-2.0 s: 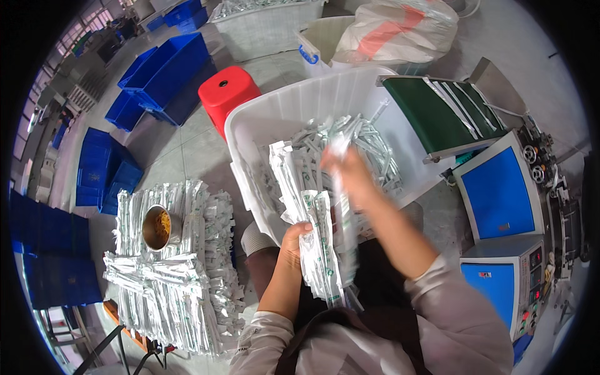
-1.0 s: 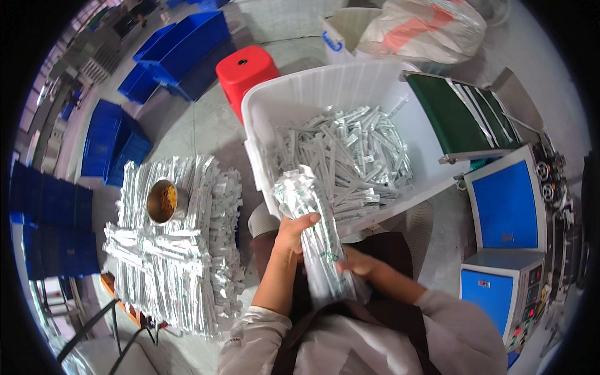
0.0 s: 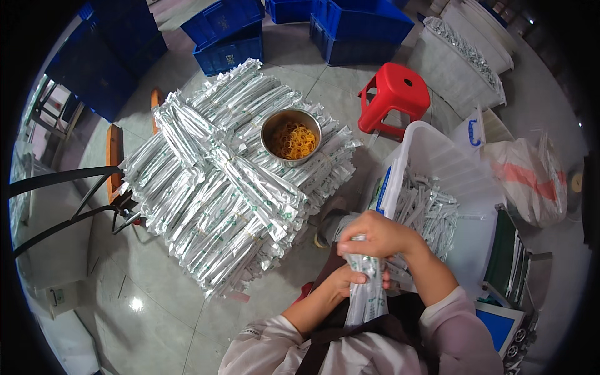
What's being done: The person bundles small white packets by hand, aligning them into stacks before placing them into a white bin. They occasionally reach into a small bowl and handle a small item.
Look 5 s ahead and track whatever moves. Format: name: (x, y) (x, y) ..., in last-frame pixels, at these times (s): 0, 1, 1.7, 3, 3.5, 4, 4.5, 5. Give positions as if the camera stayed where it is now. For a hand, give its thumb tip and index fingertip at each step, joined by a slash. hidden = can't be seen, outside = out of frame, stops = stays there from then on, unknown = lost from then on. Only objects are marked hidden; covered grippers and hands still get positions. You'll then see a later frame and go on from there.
bundle of white packets: (366, 279) (322, 254) (400, 257) (425, 301) (397, 290) (225, 214) (276, 177) hidden
left hand: (358, 281)/(389, 259) (329, 241)/(327, 226) (428, 280)/(429, 244) (429, 306)/(434, 301) (395, 329)/(394, 308) (236, 206)/(202, 207) (285, 169)/(260, 152) (419, 165)/(413, 156)
right hand: (345, 250)/(345, 250) (335, 222)/(335, 218) (425, 235)/(425, 226) (450, 307)/(460, 266) (414, 285)/(396, 269) (378, 264)/(375, 253) (410, 253)/(413, 249) (358, 226)/(373, 214)

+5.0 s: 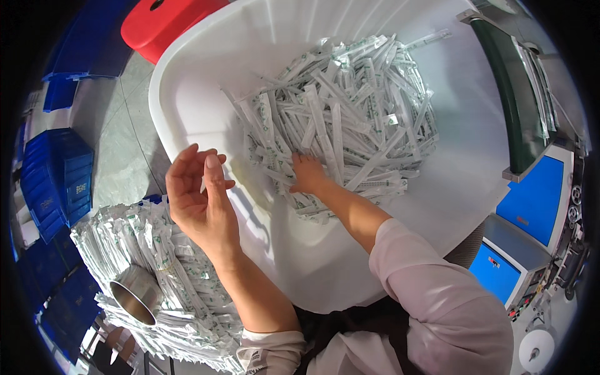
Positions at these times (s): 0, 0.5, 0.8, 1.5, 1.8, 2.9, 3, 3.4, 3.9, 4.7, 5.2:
bundle of white packets: hidden (280, 167) (278, 172) (275, 172) (276, 182) (371, 200) (393, 216) (407, 236) (244, 231) (356, 335) (370, 317)
left hand: (214, 156)/(197, 147) (249, 146)/(225, 135) (248, 147)/(225, 136) (256, 147)/(235, 133) (243, 144)/(226, 132) (383, 248)/(369, 199) (380, 250)/(370, 198) (381, 247)/(369, 205) (316, 236)/(281, 217) (355, 345)/(357, 290) (378, 304)/(391, 274)
right hand: (292, 192)/(297, 156) (284, 194)/(296, 162) (280, 195)/(287, 166) (274, 195)/(276, 171) (276, 204)/(272, 191) (371, 286)/(342, 241) (441, 276)/(416, 190) (537, 207)/(489, 184) unknown

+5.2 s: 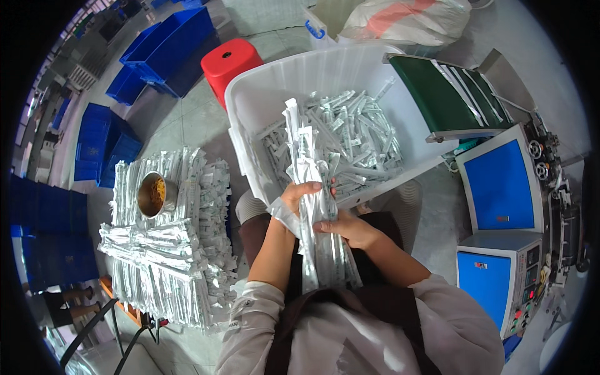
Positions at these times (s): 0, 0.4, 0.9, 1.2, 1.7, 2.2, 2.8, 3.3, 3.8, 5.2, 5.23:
bundle of white packets: (317, 216) (310, 204) (316, 206) (312, 219) (301, 215) (290, 222) (271, 224) (261, 230) (226, 258) (250, 221) (251, 216)
left hand: (316, 184)/(329, 178) (309, 179)/(319, 177) (306, 194)/(334, 180) (288, 195)/(331, 179) (302, 194)/(293, 182) (278, 213)/(288, 197) (255, 207)/(260, 193) (258, 229)/(276, 198) (230, 254)/(261, 221) (256, 220)/(253, 199) (259, 218)/(255, 197)
right hand: (317, 226)/(310, 215) (286, 255)/(283, 246) (304, 83)/(304, 78) (291, 163)/(287, 168) (303, 240)/(306, 216) (313, 223)/(322, 224) (320, 182)/(322, 178) (284, 268)/(277, 265) (212, 238)/(209, 240) (270, 197)/(263, 190) (271, 191)/(266, 184)

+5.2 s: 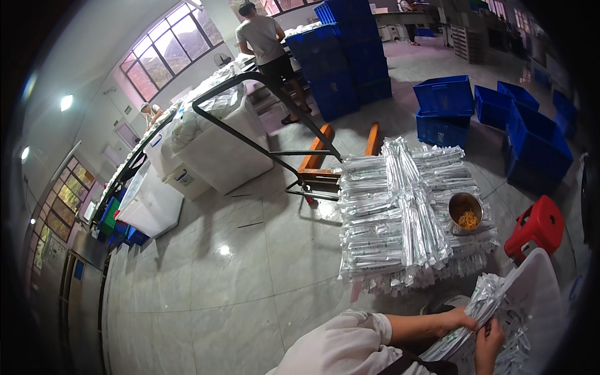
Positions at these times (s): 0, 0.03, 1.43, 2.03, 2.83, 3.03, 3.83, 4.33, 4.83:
bundle of white packets: (469, 321) (472, 320) (465, 373) (472, 366) (367, 164) (386, 172) hidden hidden hidden
left hand: (475, 328)/(484, 319) (476, 330)/(485, 320) outside outside (380, 184)/(366, 169) (385, 196)/(379, 174) (509, 305)/(515, 297) (507, 315)/(512, 307) (503, 323)/(510, 316)
right hand: (483, 330)/(487, 323) (485, 329)/(489, 323) (479, 370)/(489, 357) (503, 363)/(515, 330) (467, 337)/(469, 332) (461, 358)/(462, 354) (471, 325)/(484, 336) (463, 311)/(477, 317) (486, 323)/(495, 314)

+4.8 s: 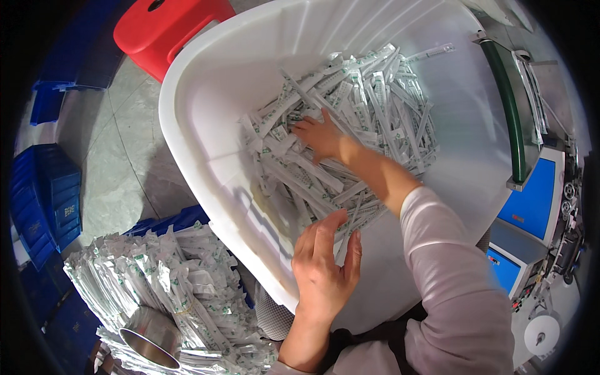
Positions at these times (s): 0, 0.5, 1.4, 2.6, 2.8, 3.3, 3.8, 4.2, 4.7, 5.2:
bundle of white packets: hidden hidden hidden (391, 191) (435, 210) (376, 279) hidden outside (391, 351) (395, 338)
left hand: (352, 234)/(342, 216) (355, 234)/(345, 216) (350, 237)/(344, 216) (345, 181)/(304, 149) (363, 172)/(285, 149) (431, 242)/(411, 179) unknown
right hand: (311, 155)/(298, 135) (299, 186)/(299, 143) (289, 176)/(292, 163) unknown

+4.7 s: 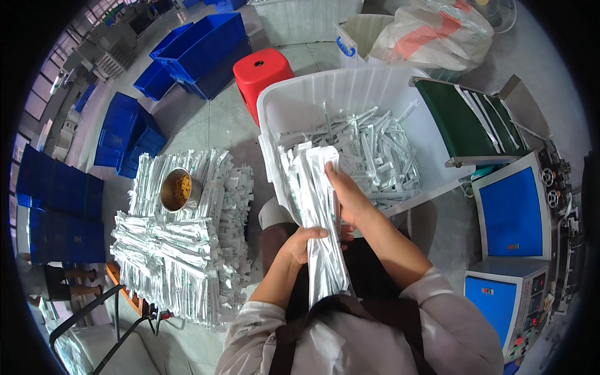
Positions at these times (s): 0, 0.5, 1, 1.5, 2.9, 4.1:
bundle of white packets: (319, 223) (325, 218) (308, 230) (307, 248) (242, 254) (334, 266)
left hand: (324, 236)/(345, 223) (328, 227)/(345, 215) (295, 225)/(335, 218) (286, 234)/(321, 215) (245, 246)/(240, 227) (361, 250)/(365, 235)
right hand: (325, 167)/(315, 166) (332, 160)/(345, 143) (298, 179)/(294, 167) (279, 202)/(273, 207) (242, 227)/(241, 223) (332, 229)/(325, 220)

